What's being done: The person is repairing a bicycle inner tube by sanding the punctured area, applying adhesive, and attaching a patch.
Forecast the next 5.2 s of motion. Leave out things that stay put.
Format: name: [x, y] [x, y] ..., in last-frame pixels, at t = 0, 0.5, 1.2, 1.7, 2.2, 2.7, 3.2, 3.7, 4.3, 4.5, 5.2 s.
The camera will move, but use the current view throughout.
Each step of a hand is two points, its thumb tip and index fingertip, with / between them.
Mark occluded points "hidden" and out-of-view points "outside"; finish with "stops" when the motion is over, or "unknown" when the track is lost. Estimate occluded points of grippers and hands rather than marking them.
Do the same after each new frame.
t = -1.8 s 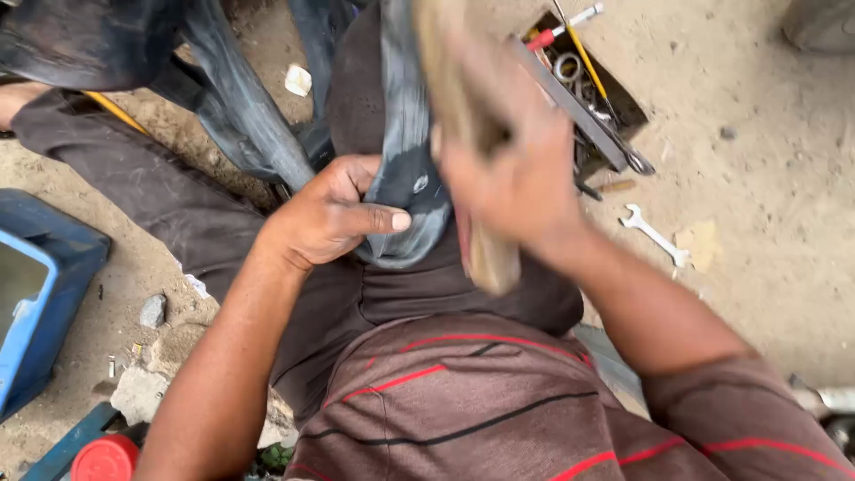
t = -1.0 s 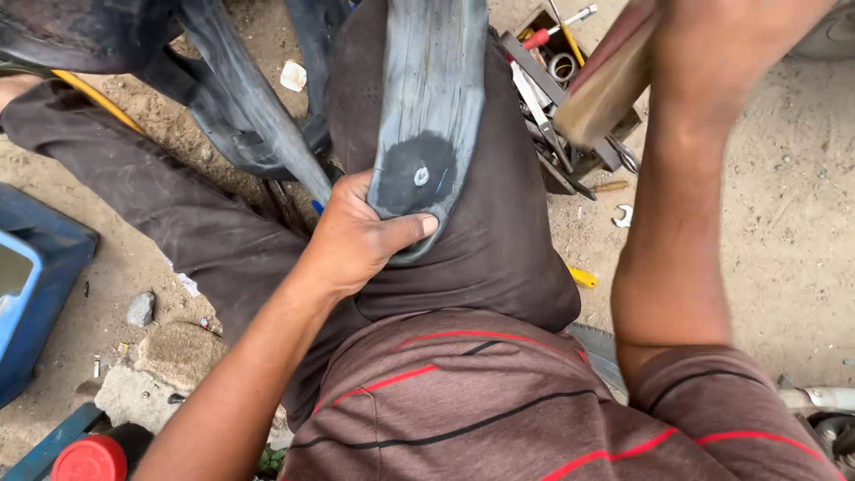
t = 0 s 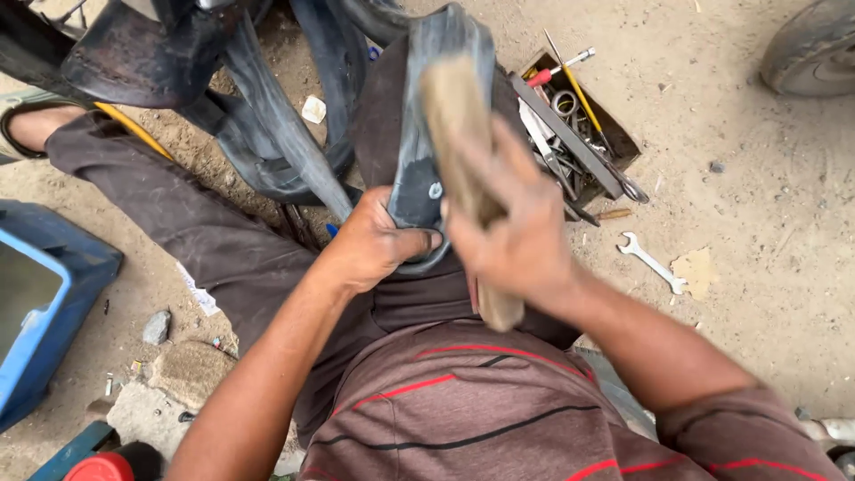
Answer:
grey rubber inner tube: [418, 174] [431, 165] [417, 165] [433, 159] [434, 165] [428, 154] [422, 155] [434, 146] [444, 107] [426, 153] [469, 76]
wooden sanding block with red sandpaper: [473, 187] [503, 95] [465, 162] [525, 78] [588, 68] [513, 159] [474, 141] [479, 111] [424, 202] [455, 125] [427, 171]
left hand: [437, 240]/[446, 210] [441, 241]/[445, 226] [440, 232]/[448, 218] [437, 236]/[446, 216] [440, 236]/[447, 198] [441, 219]/[445, 199] [440, 226]/[449, 207] [430, 237]/[435, 187] [427, 242]/[416, 177] [432, 243]/[420, 172] [426, 264]/[423, 175]
right hand: [506, 94]/[529, 32] [490, 91]/[511, 35] [481, 96]/[502, 24] [513, 18]/outside [543, 12]/[551, 14] [538, 116]/[553, 71] [495, 78]/[519, 39] [465, 131]/[474, 71] [419, 152]/[412, 96] [442, 99]/[445, 60] [420, 104]/[428, 64]

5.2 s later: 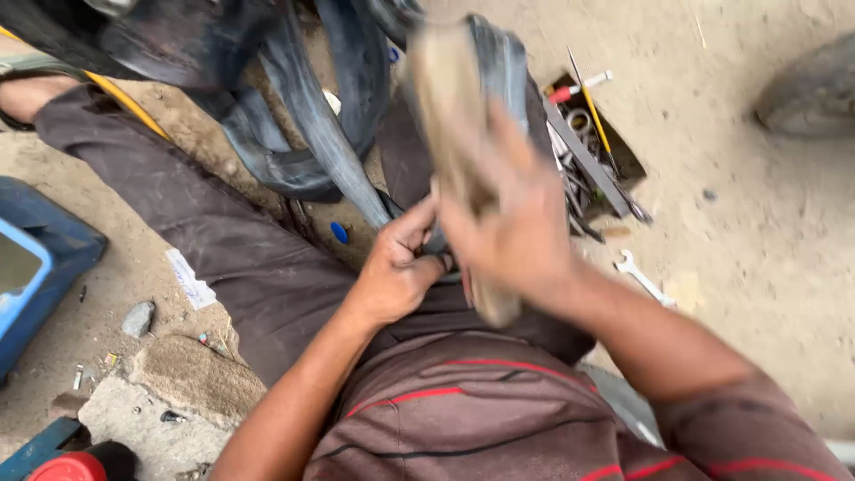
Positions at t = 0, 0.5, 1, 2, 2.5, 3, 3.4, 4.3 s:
grey rubber inner tube: [505, 83] [452, 191] [475, 176] [517, 88] [473, 183] [480, 192] [473, 182] [468, 197]
wooden sanding block with red sandpaper: [468, 171] [498, 139] [499, 156] [503, 194] [503, 85] [503, 83] [585, 102] [515, 117]
left hand: [442, 263]/[449, 175] [435, 270]/[458, 182] [432, 262]/[460, 174] [428, 261]/[459, 176] [466, 258]/[466, 195] [465, 267]/[476, 226] [451, 255]/[459, 207] [451, 263]/[464, 209]
right hand: [469, 105]/[483, 67] [502, 69]/[521, 32] unknown

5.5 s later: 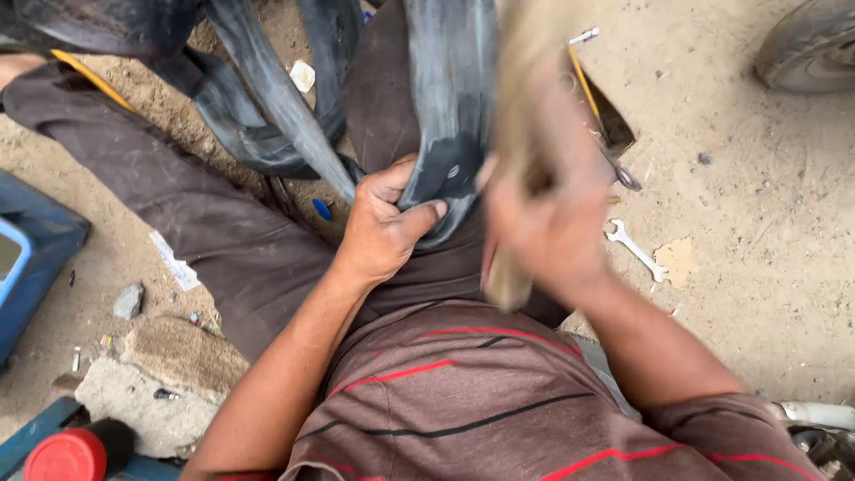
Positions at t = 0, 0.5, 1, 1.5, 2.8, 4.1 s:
grey rubber inner tube: [450, 154] [435, 168] [443, 164] [454, 159] [445, 162] [462, 170]
wooden sanding block with red sandpaper: [525, 147] [482, 161] [490, 123] [522, 85] hidden [541, 67]
left hand: [439, 211]/[454, 180] [441, 216]/[457, 187] [445, 221]/[466, 185] [445, 218]/[460, 174] [421, 252]/[408, 147] [424, 257]/[442, 221]
right hand: [511, 116]/[542, 49] [500, 61]/[528, 28] [539, 4]/[541, 11] [539, 21]/[559, 21] unknown

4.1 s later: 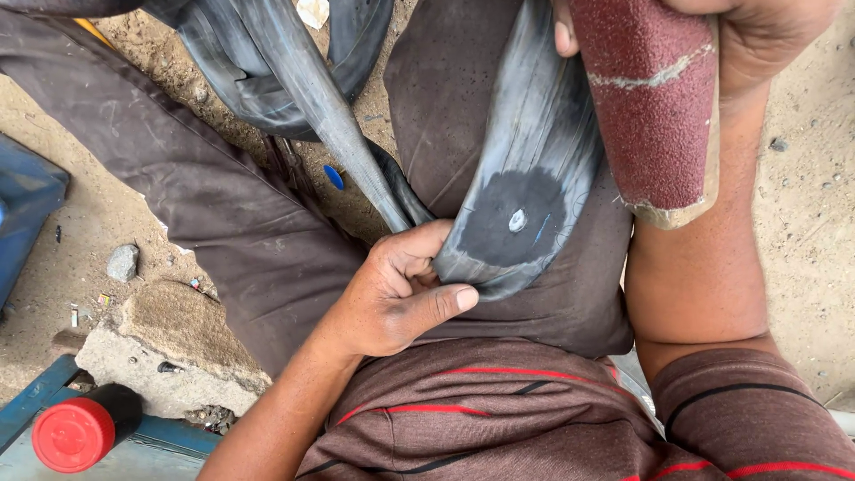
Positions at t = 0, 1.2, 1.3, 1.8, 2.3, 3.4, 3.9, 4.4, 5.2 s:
grey rubber inner tube: [524, 195] [348, 232] [501, 198] [500, 202] [521, 209] [523, 180] [536, 181] [558, 119] [498, 229]
wooden sanding block with red sandpaper: [652, 80] [493, 219] [700, 85] [480, 290] [647, 119] [702, 133] [703, 227] [507, 201] [611, 230]
left hand: [470, 297]/[490, 250] [466, 273]/[478, 220] [464, 280]/[472, 217] [440, 279]/[433, 201] [446, 270]/[455, 210] [485, 260]/[499, 232] [505, 252]/[518, 232] [472, 276]/[492, 178] [473, 271]/[517, 193]
right hand: outside/[641, 12] [492, 209]/[504, 129] [622, 94]/outside [498, 239]/[405, 5] [661, 27]/[608, 29] [775, 22]/[789, 22] [538, 219]/[585, 187] [624, 89]/[648, 106] [621, 148]/[647, 137]

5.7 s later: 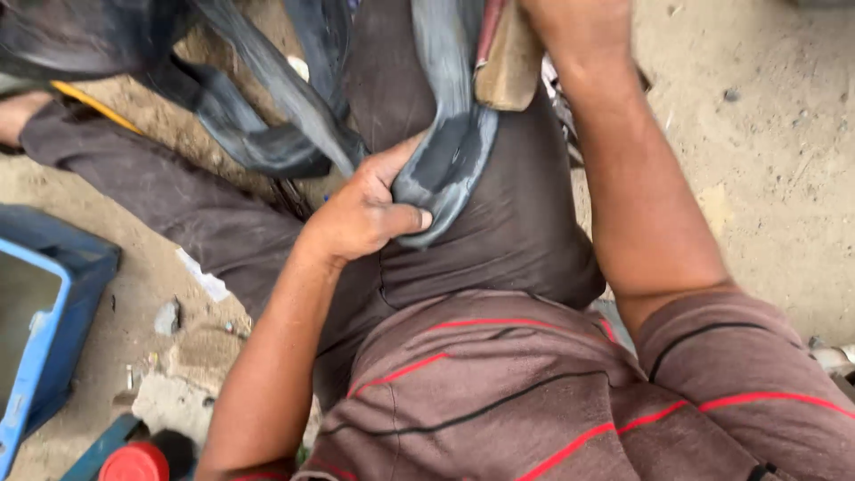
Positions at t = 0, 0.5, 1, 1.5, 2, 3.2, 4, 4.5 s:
grey rubber inner tube: [456, 140] [459, 147] [432, 117] [432, 117] [432, 117] [424, 147] [413, 120] [397, 112]
wooden sanding block with red sandpaper: [508, 47] [524, 48] [549, 46] [587, 147] [559, 127] stops
round valve patch with blue backing: [322, 213] [322, 213] [322, 213] [294, 220] [254, 229] hidden [434, 179] [436, 163]
left hand: [421, 225]/[448, 137] [434, 230]/[453, 118] [279, 214]/[287, 196] [334, 217]/[338, 204] [252, 241]/[245, 231] [433, 239]/[435, 215] [430, 226]/[402, 166] [423, 226]/[386, 155]
right hand: [479, 45]/[495, 29] outside outside [592, 156]/[589, 100] [561, 111]/[554, 83] outside [423, 184]/[422, 162] [417, 187]/[419, 148]

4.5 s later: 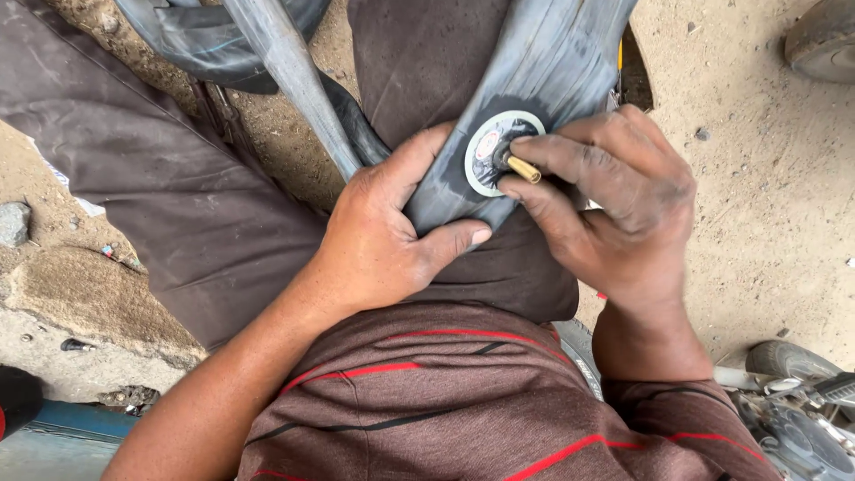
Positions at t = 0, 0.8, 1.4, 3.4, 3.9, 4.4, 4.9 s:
grey rubber inner tube: [524, 94] [527, 97] [545, 98] [524, 83] stops
round valve patch with blue backing: [505, 154] [506, 153] [506, 147] [527, 275] stops
left hand: [486, 234]/[471, 135] [482, 235]/[475, 181] [501, 160]/[468, 205] unknown
right hand: [500, 189]/[528, 148] [514, 178]/[538, 155] [515, 163]/[535, 146] [687, 117]/[690, 112] [541, 122]/[583, 83] [604, 12]/[596, 5] outside

